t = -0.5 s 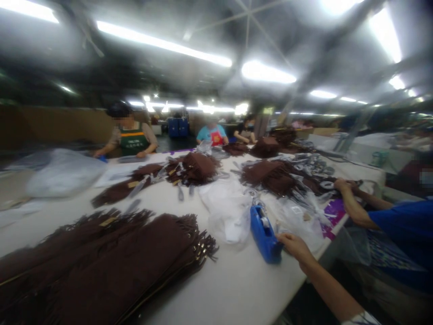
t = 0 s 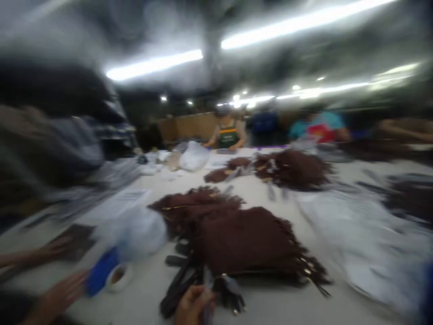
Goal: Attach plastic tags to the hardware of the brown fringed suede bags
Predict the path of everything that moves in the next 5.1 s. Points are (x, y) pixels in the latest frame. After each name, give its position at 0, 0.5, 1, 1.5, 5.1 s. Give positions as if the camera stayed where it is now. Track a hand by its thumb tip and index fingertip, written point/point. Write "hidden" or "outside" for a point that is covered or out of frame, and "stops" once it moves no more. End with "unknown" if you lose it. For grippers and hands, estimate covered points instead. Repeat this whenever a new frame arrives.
long clear plastic sleeve: hidden outside (186, 323) (200, 294) (201, 293)

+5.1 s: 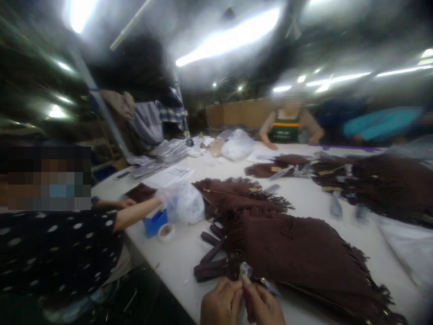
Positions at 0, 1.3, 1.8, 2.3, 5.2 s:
long clear plastic sleeve: (244, 284) hidden hidden (240, 312) hidden

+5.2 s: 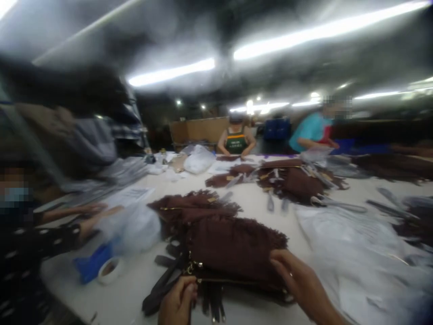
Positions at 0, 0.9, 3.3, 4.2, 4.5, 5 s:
brown fringed suede bag: (237, 251) (216, 248) (232, 249) stops
small clear plastic tag: hidden hidden (378, 311) outside outside outside
left hand: (194, 283)/(198, 282) (174, 275)/(180, 277) outside (334, 284)/(337, 295) (341, 304)/(346, 299) outside
right hand: (275, 264)/(271, 261) (228, 272)/(212, 261) outside outside outside outside

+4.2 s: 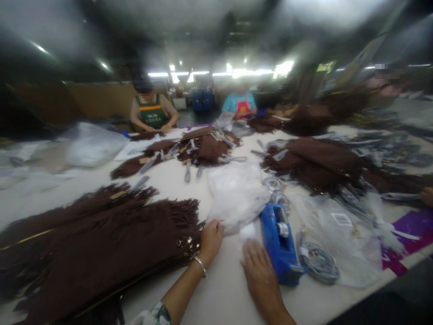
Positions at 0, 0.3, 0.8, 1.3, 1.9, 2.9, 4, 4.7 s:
small clear plastic tag: (248, 235) (248, 259) (246, 323) outside outside outside outside outside
left hand: (220, 225)/(222, 231) (222, 238)/(226, 232) outside/(254, 305) outside outside outside outside outside
right hand: (246, 259)/(243, 245) (245, 280)/(242, 263) outside outside outside outside outside outside

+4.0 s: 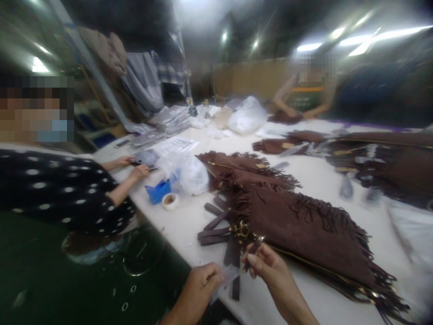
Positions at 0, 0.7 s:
small clear plastic tag: (227, 278) (233, 270)
left hand: (224, 273)/(225, 285) (228, 270)/(232, 277)

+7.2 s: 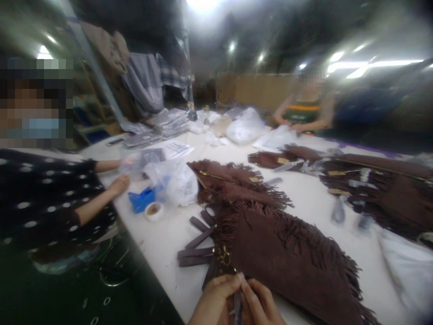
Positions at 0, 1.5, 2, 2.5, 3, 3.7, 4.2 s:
small clear plastic tag: (239, 282) hidden hidden (239, 304) (232, 312) (237, 311) (239, 310)

